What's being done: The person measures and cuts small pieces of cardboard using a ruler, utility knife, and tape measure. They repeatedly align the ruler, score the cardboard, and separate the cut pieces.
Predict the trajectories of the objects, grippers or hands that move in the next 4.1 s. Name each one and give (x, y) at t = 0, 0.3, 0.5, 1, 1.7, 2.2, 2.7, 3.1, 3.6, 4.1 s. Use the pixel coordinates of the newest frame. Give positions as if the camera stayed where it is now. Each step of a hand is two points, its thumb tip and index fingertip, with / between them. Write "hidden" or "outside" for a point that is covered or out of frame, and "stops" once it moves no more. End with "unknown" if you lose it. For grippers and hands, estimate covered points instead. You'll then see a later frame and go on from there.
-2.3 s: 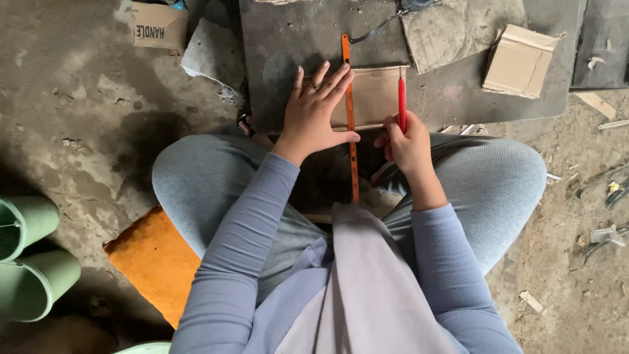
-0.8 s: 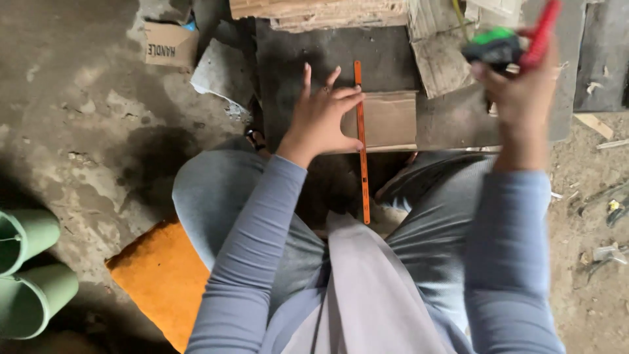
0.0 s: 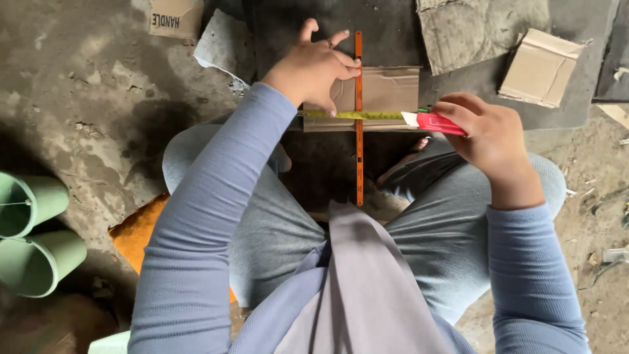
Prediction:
red utility knife: (437, 123) (447, 111) (451, 104) (447, 106) (450, 104) (450, 104) (450, 104) (449, 106) (500, 113) (601, 42)
green and black tape measure: (432, 112) (439, 119) (442, 112) (440, 113) (440, 113) (439, 112) (440, 112) (440, 113) (471, 109) (554, 37)
left hand: (333, 116)/(358, 72) (323, 119)/(358, 71) (318, 113)/(357, 72) (323, 115)/(356, 75) (320, 112)/(357, 74) (338, 111)/(355, 79) (360, 132)/(357, 71) (361, 132)/(358, 69) (357, 147)/(358, 71) (361, 134)/(356, 71)
right hand: (431, 123)/(432, 109) (449, 122)/(449, 99) (448, 119)/(455, 92) (451, 117)/(447, 93) (450, 118)/(449, 92) (452, 117)/(449, 92) (449, 119)/(449, 92) (448, 117)/(446, 93) (476, 122)/(485, 94) (530, 59)/(620, 18)

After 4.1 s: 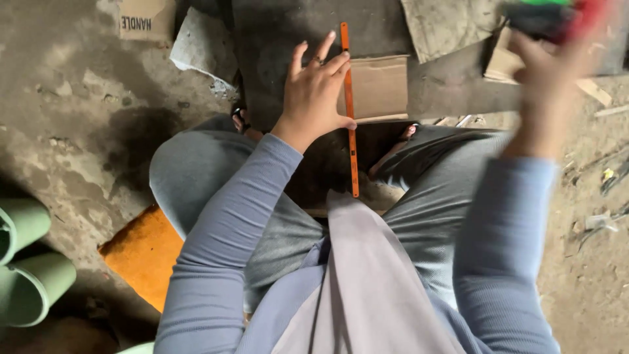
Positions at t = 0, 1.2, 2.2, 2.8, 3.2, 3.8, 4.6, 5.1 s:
red utility knife: (585, 20) (357, 79) (355, 86) (355, 100) (357, 114) (357, 121) (376, 151) (356, 73)
green and black tape measure: (539, 17) (477, 1) stops
left hand: (355, 127)/(346, 64) (353, 119)/(347, 62) (353, 117)/(348, 63) (349, 114)/(348, 68) (360, 119)/(349, 67) (356, 122)/(349, 66) (354, 128)/(347, 68) (339, 123)/(350, 67)
right hand: (516, 41)/outside (359, 116)/(364, 75) (357, 122)/(360, 83) (360, 138)/(363, 99) (365, 158)/(364, 112) (362, 157)/(363, 120) (380, 183)/(386, 148) (347, 112)/(364, 68)

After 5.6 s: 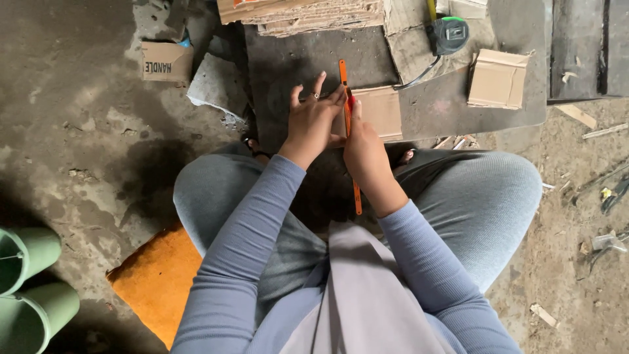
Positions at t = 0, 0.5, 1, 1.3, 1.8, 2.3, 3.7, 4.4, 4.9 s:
red utility knife: (352, 104) (355, 105) (352, 109) (352, 128) (357, 156) (409, 146) (371, 132) (378, 98) (358, 104)
left hand: (343, 145)/(346, 98) (340, 141)/(346, 98) (346, 145)/(344, 97) (348, 144)/(344, 101) (352, 146)/(344, 100) (347, 168)/(348, 100) (349, 152)/(349, 96) (353, 142)/(338, 92) (351, 145)/(345, 96)
right hand: (349, 139)/(359, 102) (355, 138)/(362, 104) (356, 142)/(358, 106) (361, 163)/(359, 126) (368, 190)/(362, 156) (397, 163)/(405, 145) (376, 141)/(379, 135) (376, 124)/(388, 93) (365, 138)/(366, 99)

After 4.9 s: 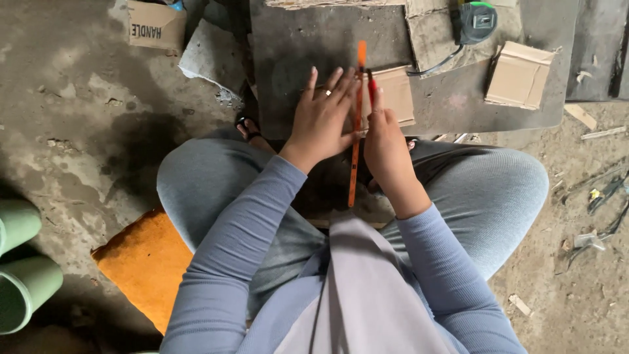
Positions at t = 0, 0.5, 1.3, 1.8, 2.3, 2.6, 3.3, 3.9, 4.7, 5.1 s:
orange metal ruler blade: (357, 124) (359, 119) (435, 66) (438, 71) stops
red utility knife: (372, 92) (370, 149) (427, 92) (364, 97) (362, 88) (362, 91) (373, 126) (397, 152) (457, 110) (501, 112)
brown cardboard piece: (362, 103) (363, 102) (360, 102) (360, 102) (359, 100) (358, 100) (361, 99) (349, 107) (397, 102) (406, 120)
small brown cardboard square: hidden hidden hidden hidden hidden hidden hidden (396, 101) (396, 87) (415, 127)
left hand: (360, 137)/(360, 83) (358, 135)/(353, 72) (352, 143)/(348, 93) (357, 145)/(349, 90) (355, 145)/(348, 92) (356, 140)/(348, 91) (356, 132)/(350, 87) (343, 151)/(352, 94) (418, 155)/(427, 106) (403, 153)/(448, 81)
right hand: (376, 131)/(382, 88) (342, 166)/(361, 167) (418, 113)/(432, 85) (371, 136)/(372, 94) (370, 128)/(367, 87) (374, 129)/(366, 90) (386, 163)/(378, 127) (394, 173)/(411, 140) (444, 120)/(447, 111) (486, 122)/(492, 108)

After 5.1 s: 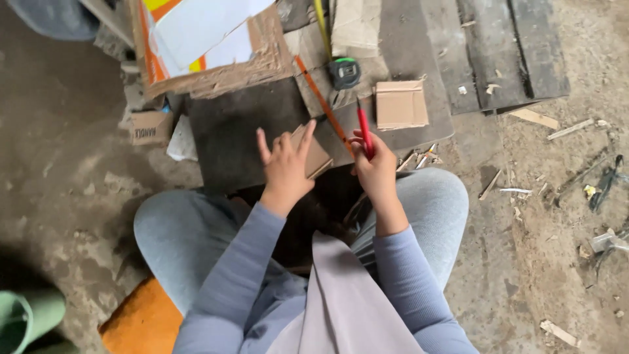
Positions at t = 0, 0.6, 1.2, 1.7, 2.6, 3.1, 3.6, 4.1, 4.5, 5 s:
orange metal ruler blade: (325, 108) (325, 108) (325, 108) (325, 108) (314, 105) (307, 158) (280, 179) (280, 177) (281, 177) (285, 178)
red utility knife: (366, 133) (470, 118) (439, 91) (438, 91) (336, 121) (348, 166) (312, 190) (311, 189) (314, 185) (351, 65)
brown cardboard piece: (310, 155) (412, 98) (397, 99) stops
small brown cardboard square: (313, 159) (414, 102) hidden hidden hidden hidden hidden hidden hidden hidden
creased grey cardboard strip: (357, 25) (357, 25) outside (345, 27) (245, 133) (267, 157) (272, 154) (281, 150) stops
worn grey cardboard strip: hidden hidden hidden outside (214, 104) (201, 127) stops
left hand: (311, 182)/(313, 120) (405, 130)/(423, 67) (373, 24)/outside (315, 64)/(285, 17) (234, 166)/(227, 112) (261, 191)/(248, 130) (257, 183)/(242, 138) (283, 175)/(271, 135) stops
right hand: (357, 143)/(358, 132) (455, 113)/(454, 110) (425, 89)/(424, 89) (422, 89)/(422, 87) (335, 142)/(342, 138) (322, 188)/(335, 189) (287, 205)/(301, 212) (289, 204)/(303, 210) (291, 203)/(305, 207) (335, 78)/(351, 85)

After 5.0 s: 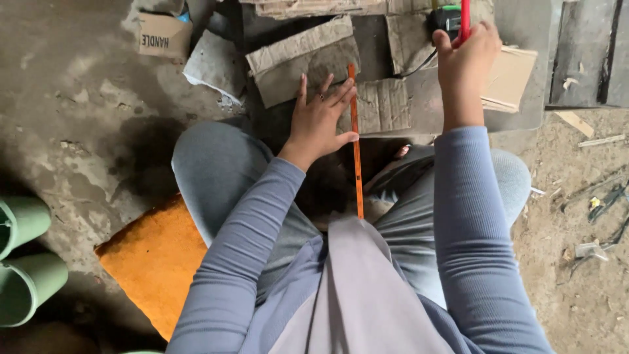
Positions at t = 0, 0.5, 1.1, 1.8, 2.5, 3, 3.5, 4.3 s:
red utility knife: (465, 20) (549, 39) (491, 111) (469, 91) (467, 88) stops
green and black tape measure: (448, 22) (487, 53) (445, 119) (432, 106) stops
left hand: (358, 137)/(355, 87) (339, 112)/(354, 94) (356, 91)/(346, 92) (335, 123)/(347, 94) (342, 125)/(348, 91) (353, 148)/(351, 88) (357, 147)/(351, 90) (362, 141)/(352, 86)
right hand: (437, 31)/(456, 46) (461, 66)/(508, 47) (444, 131)/(473, 121) (428, 117)/(456, 105) (430, 120)/(456, 102) (428, 120)/(455, 102) (429, 120)/(455, 101) (432, 119)/(456, 107)

